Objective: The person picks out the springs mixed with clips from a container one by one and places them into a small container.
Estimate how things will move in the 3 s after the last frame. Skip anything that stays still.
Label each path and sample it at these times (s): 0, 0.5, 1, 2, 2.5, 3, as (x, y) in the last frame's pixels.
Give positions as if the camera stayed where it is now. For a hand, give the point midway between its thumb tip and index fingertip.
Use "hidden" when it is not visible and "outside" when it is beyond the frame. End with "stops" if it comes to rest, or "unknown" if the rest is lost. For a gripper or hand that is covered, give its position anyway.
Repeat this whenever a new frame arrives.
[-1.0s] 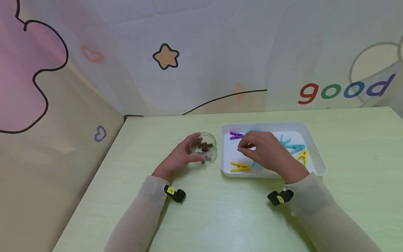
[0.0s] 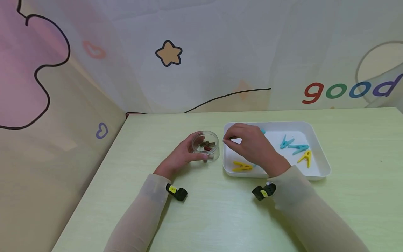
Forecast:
small metal spring: (224, 140) (217, 139) (214, 138) (209, 142) (207, 144) hidden
right hand: (225, 141) (219, 141) (216, 139) (212, 143) (210, 145) unknown

